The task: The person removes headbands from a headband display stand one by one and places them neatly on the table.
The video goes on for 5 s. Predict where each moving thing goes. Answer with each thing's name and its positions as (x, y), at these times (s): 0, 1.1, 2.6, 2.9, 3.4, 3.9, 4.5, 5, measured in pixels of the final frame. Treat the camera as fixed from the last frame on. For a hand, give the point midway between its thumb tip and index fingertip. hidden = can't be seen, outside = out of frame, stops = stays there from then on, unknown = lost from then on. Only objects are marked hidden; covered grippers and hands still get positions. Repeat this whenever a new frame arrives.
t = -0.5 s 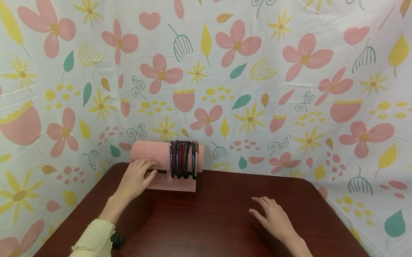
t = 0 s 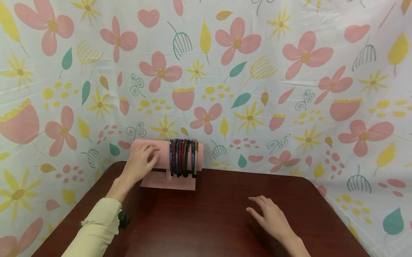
left hand: (165, 153) (166, 141) stops
right hand: (254, 204) (251, 203) (220, 176) (216, 173) (209, 164) (205, 156) stops

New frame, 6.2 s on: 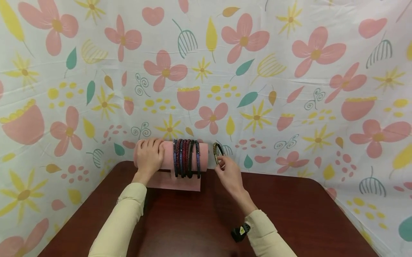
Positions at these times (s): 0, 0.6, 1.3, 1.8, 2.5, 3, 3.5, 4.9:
gold beaded headband: (218, 155) (222, 163) (224, 174) (223, 181) (221, 185) stops
right hand: (223, 162) (226, 170) (222, 180) (217, 184) (214, 188) (213, 190) stops

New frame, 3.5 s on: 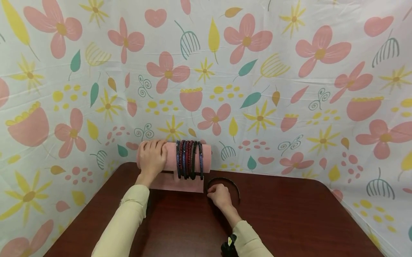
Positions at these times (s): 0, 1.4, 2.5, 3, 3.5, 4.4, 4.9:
right hand: (215, 194) (214, 193) (221, 178) (219, 170) (217, 163) (212, 160) (212, 160)

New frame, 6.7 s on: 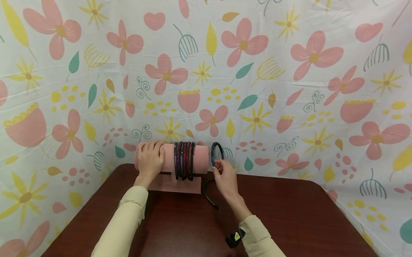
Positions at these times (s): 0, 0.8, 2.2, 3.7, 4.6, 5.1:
blue-purple beaded headband: (218, 156) (231, 162) (249, 181) (251, 189) stops
right hand: (220, 165) (228, 170) (243, 185) (244, 190) (244, 188) (240, 186)

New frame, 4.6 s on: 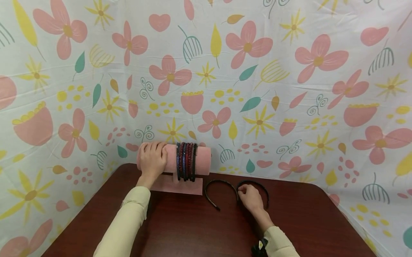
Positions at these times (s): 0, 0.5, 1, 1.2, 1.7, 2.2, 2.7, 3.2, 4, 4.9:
black beaded headband: (194, 162) (194, 162) (194, 162) (194, 162) (194, 162) (194, 162) (194, 162) (194, 162) (195, 161) (204, 161)
right hand: (246, 191) (242, 188) (235, 185) (232, 184) (222, 184) (211, 181) (204, 178) (200, 177) (203, 177) (213, 177)

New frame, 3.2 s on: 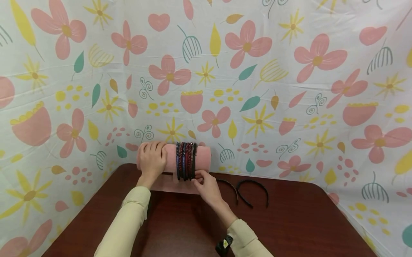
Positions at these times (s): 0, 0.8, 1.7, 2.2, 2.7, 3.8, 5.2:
black beaded headband: (194, 161) (195, 161) (204, 160) (211, 160) (224, 163) (248, 172) (274, 184)
right hand: (200, 176) (203, 176) (212, 176) (220, 177) (229, 179) (253, 188) (280, 197)

